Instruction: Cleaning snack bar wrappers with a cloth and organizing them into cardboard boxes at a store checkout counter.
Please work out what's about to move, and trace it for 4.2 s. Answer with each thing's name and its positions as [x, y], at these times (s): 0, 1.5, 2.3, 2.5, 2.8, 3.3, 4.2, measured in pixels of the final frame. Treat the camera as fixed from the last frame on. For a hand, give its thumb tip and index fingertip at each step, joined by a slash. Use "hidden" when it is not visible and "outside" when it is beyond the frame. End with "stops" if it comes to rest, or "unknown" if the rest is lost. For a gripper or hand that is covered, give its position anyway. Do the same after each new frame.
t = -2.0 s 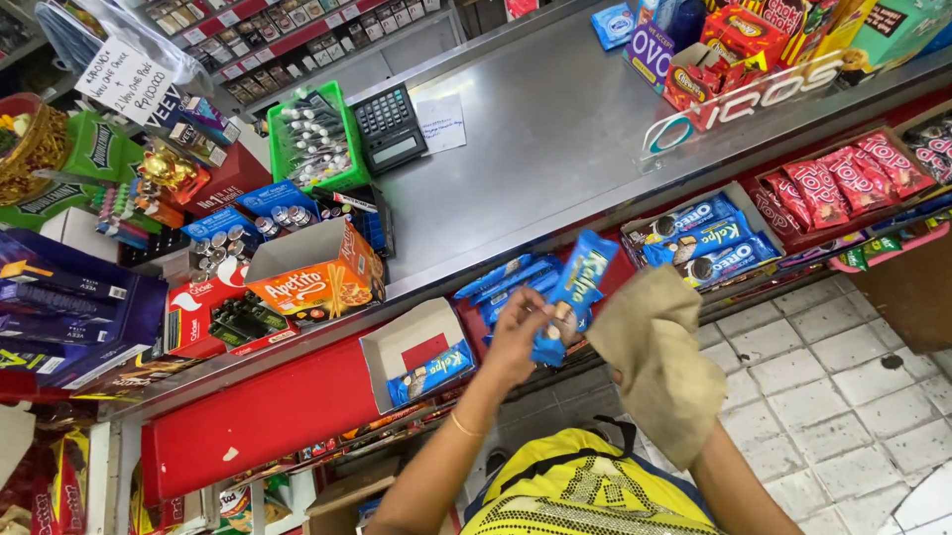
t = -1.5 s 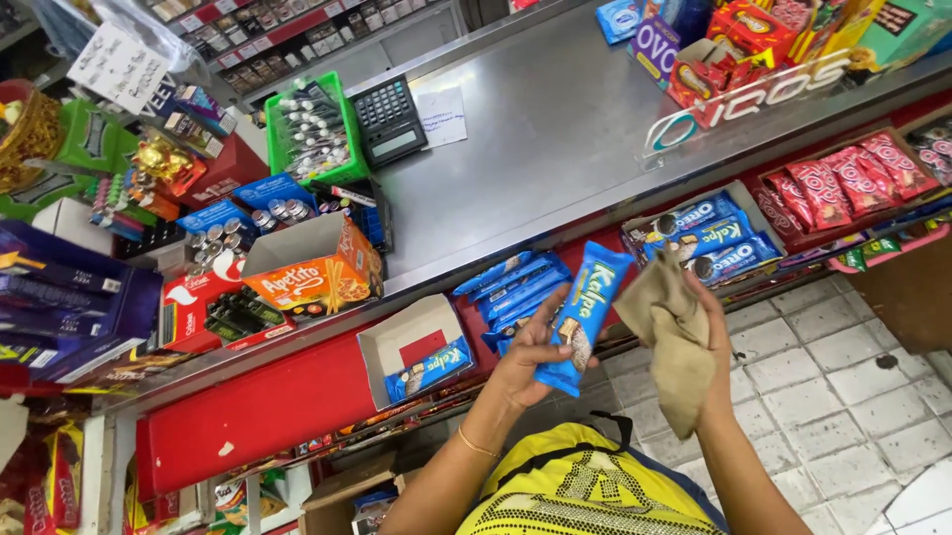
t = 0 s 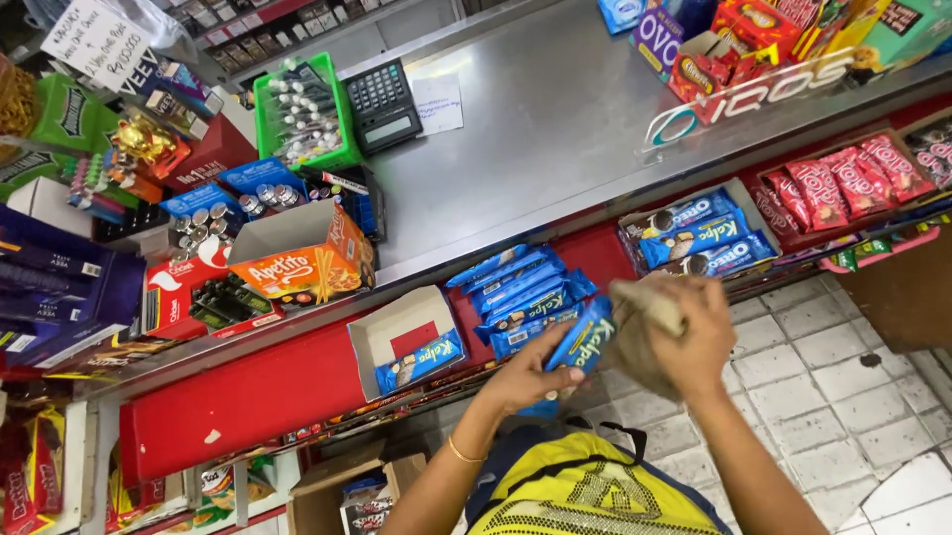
beige cleaning cloth: [643, 330] [630, 384] [653, 368] [659, 366] [715, 383] [675, 341] [590, 371]
blue Kalpa wafer bar: [577, 351] [430, 332] [410, 329] stops
blue Kalpa wafer bar: [486, 266] [486, 266] [486, 266] [486, 266] [510, 252] [533, 263] [543, 312]
left hand: [582, 380]/[588, 318] [422, 351]/[432, 317] [456, 300]/[449, 301] [484, 276]/[482, 267] [481, 276]/[483, 266] [525, 271]/[518, 270] [524, 290]/[557, 290]
right hand: [647, 325]/[654, 290] [647, 358]/[650, 354] [674, 340]/[670, 344] [679, 339]/[672, 331] [738, 356]/[733, 346] [702, 324]/[697, 296] [587, 384]/[570, 339]

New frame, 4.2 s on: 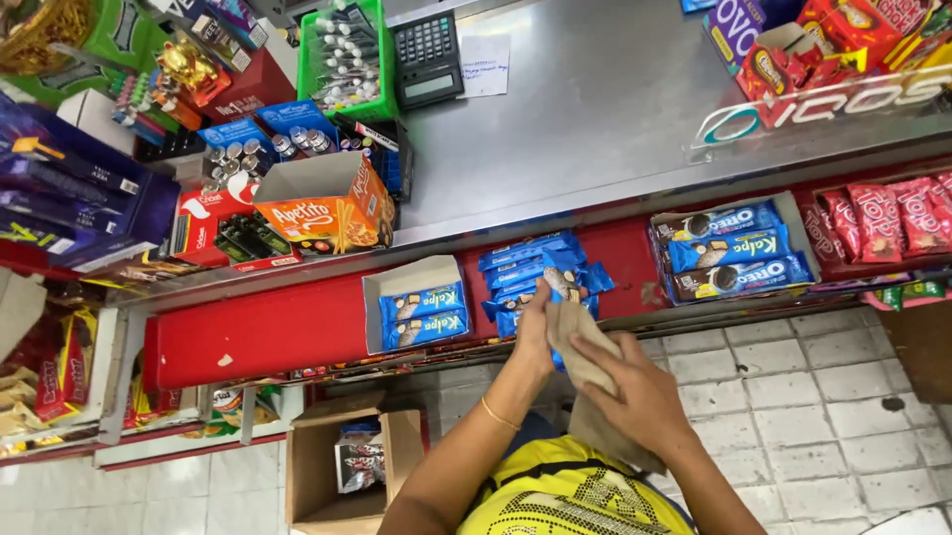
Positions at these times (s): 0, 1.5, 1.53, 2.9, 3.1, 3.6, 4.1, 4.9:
beige cleaning cloth: [591, 372] [578, 384] [576, 387] [517, 376] [512, 370] [512, 374] [509, 358] [590, 361]
blue Kalpa wafer bar: [553, 305] [439, 283] [438, 282] [434, 286] [424, 283] [424, 283] [434, 285] [409, 286]
left hand: [537, 280]/[571, 284] [419, 300]/[442, 268] [419, 301]/[442, 267] [430, 327]/[440, 295] [421, 321]/[430, 304] [423, 318]/[434, 296] [424, 313]/[430, 289] [416, 314]/[408, 304]
right hand: [585, 384]/[575, 337] [585, 368]/[594, 337] [583, 371]/[591, 340] [519, 371]/[531, 338] [513, 365]/[525, 333] [511, 372]/[525, 339] [505, 357]/[518, 323] [601, 345]/[613, 314]

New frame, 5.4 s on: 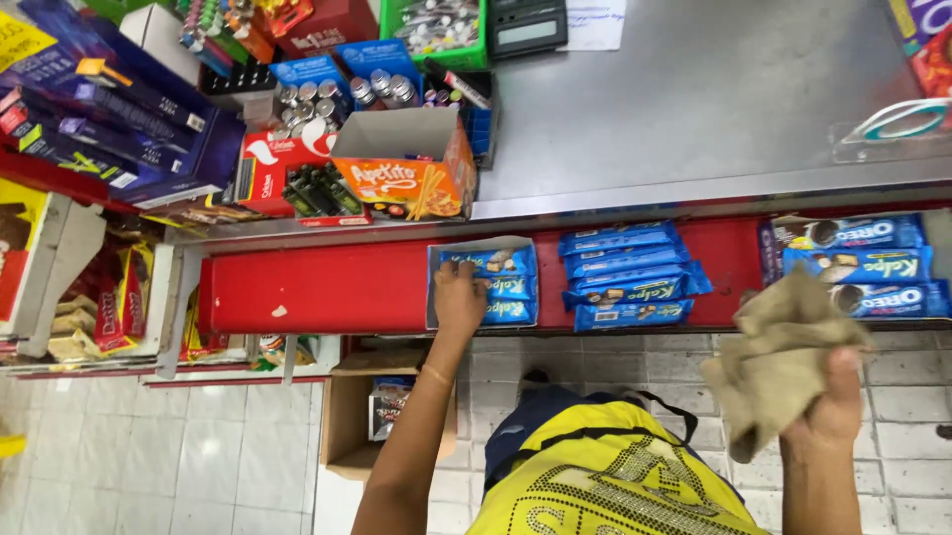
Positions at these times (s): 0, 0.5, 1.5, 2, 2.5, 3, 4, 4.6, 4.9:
beige cleaning cloth: [776, 357] [861, 372] [723, 343] [647, 315] [591, 374] [685, 379] [651, 374] [687, 408] [692, 411]
blue Kalpa wafer bar: [632, 314] [635, 318] [632, 304] [606, 337] [561, 303] [556, 322] [553, 336] [490, 270] [501, 287]
left hand: [485, 289]/[473, 272] [591, 312]/[588, 291] [600, 312]/[599, 294] [598, 295]/[624, 273] [546, 269]/[563, 265] [550, 266]/[560, 262] [540, 272]/[573, 272] [512, 274]/[496, 226] [531, 300]/[531, 265]
right hand: [819, 355]/[815, 322] [948, 382]/[883, 329] [791, 332]/[737, 286] [641, 327]/[641, 280] [609, 426]/[577, 372] [683, 379]/[670, 346] [633, 393]/[640, 383] [677, 409]/[673, 367] [692, 404]/[698, 359]

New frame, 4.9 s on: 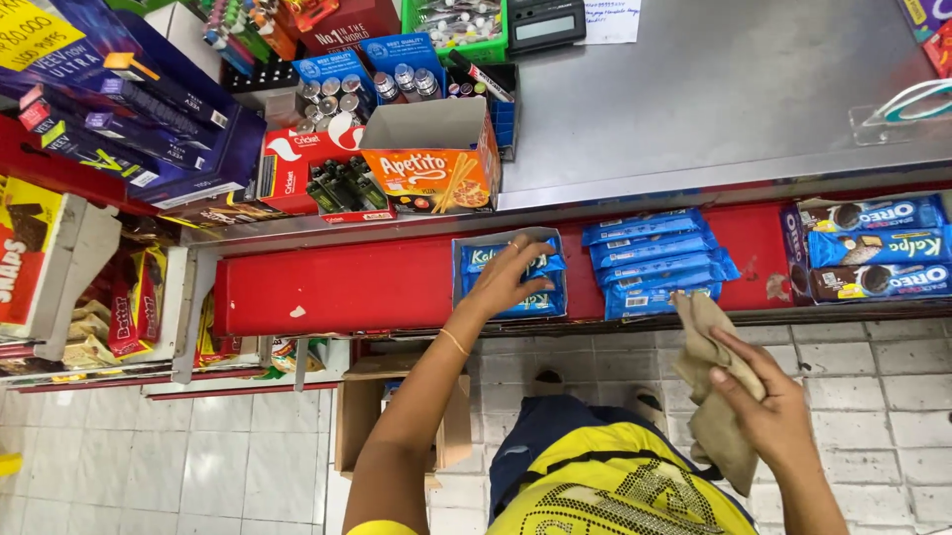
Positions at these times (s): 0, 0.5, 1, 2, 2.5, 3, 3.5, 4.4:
beige cleaning cloth: [716, 386] [719, 383] [723, 382] [808, 401] [700, 310] [759, 351] [761, 363] [621, 336]
blue Kalpa wafer bar: [524, 270] [524, 286] [525, 292] stops
blue Kalpa wafer bar: [654, 300] [654, 300] [654, 300] [683, 300] [664, 335] [683, 313] [680, 308] [591, 271]
left hand: [550, 286]/[550, 251] [544, 303]/[554, 283] [540, 294]/[539, 286] [645, 310]/[655, 285] [660, 355]/[670, 319] [638, 307]/[666, 297] [669, 315]/[677, 299] [566, 255]/[577, 243]
right hand: [715, 380]/[719, 336] [715, 379]/[720, 335] [721, 373]/[731, 330] [829, 382]/[850, 350] [710, 357]/[704, 317] [783, 328]/[789, 293] [757, 359]/[786, 309] [643, 387]/[614, 336]

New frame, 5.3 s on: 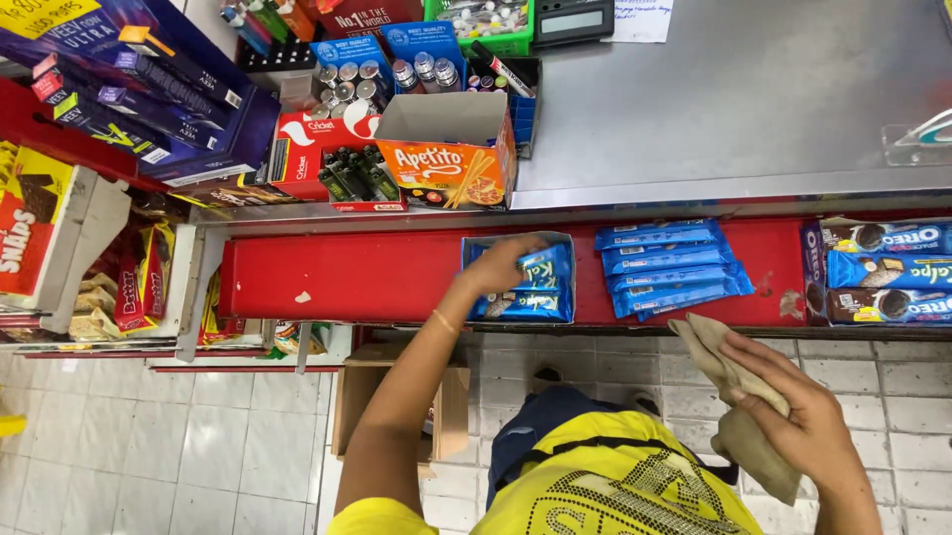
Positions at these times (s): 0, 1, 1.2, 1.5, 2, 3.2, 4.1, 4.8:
beige cleaning cloth: [739, 398] [714, 404] [719, 404] [753, 404] [807, 429] [712, 368] [664, 372] [712, 300]
blue Kalpa wafer bar: hidden hidden hidden [659, 280] [672, 270] [696, 279] [610, 267] [627, 347]
left hand: [520, 277]/[545, 242] [524, 291]/[535, 267] [522, 287]/[528, 265] [560, 271]/[564, 264] [644, 287]/[646, 271] [662, 279]/[657, 280] [576, 240]/[626, 260] [629, 357]/[638, 323]
right hand: [733, 402]/[723, 354] [705, 407]/[702, 362] [711, 408]/[710, 364] [740, 406]/[745, 360] [791, 419]/[804, 376] [709, 340]/[730, 293] [657, 405]/[641, 368] [699, 301]/[705, 273]

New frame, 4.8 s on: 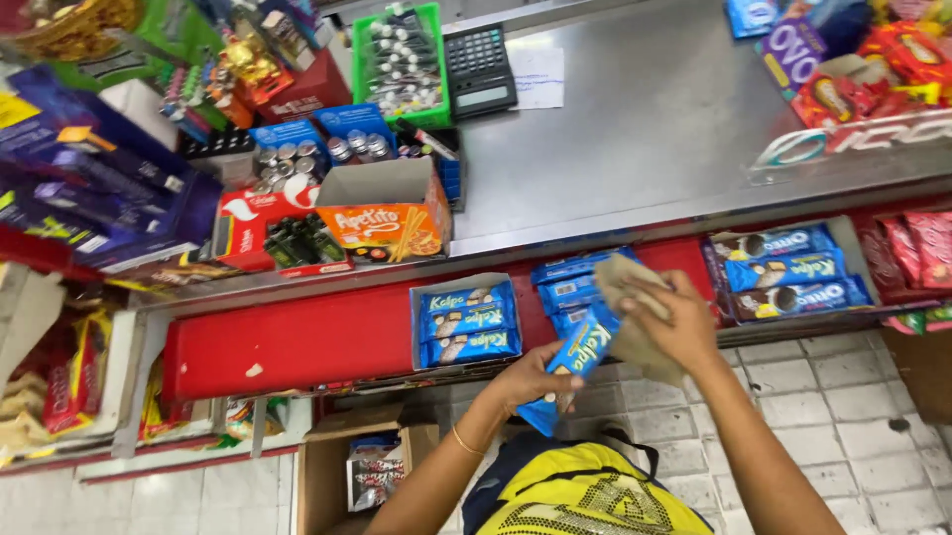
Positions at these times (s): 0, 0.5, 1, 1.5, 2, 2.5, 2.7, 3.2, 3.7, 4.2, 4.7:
beige cleaning cloth: [635, 312] [677, 360] [688, 382] [669, 383] [673, 388] [695, 392] [696, 392] [737, 425] [754, 391] [684, 328] [599, 368]
blue Kalpa wafer bar: [571, 366] [473, 298] [479, 289] [478, 293] [463, 291] stops
blue Kalpa wafer bar: hidden [582, 258] [582, 258] [582, 258] [582, 258] [582, 258] [582, 258] [592, 257] [641, 295] [599, 320] [561, 280]
left hand: [575, 375]/[580, 343] [461, 335]/[476, 288] [462, 306]/[471, 277] [468, 314]/[475, 292] [496, 322]/[488, 304] [497, 303]/[495, 294] [543, 286]/[545, 274] [557, 274]/[558, 258] [612, 308]/[606, 293] [584, 310]/[601, 278] [540, 282]/[560, 268]
right hand: [625, 315]/[625, 290] [675, 336]/[674, 312] [687, 360]/[689, 334] [669, 363]/[673, 337] [675, 368]/[680, 342] [696, 372]/[702, 347] [701, 372]/[706, 349] [749, 398]/[753, 378] [816, 374]/[764, 337] [674, 322]/[688, 276] [582, 377]/[564, 334]

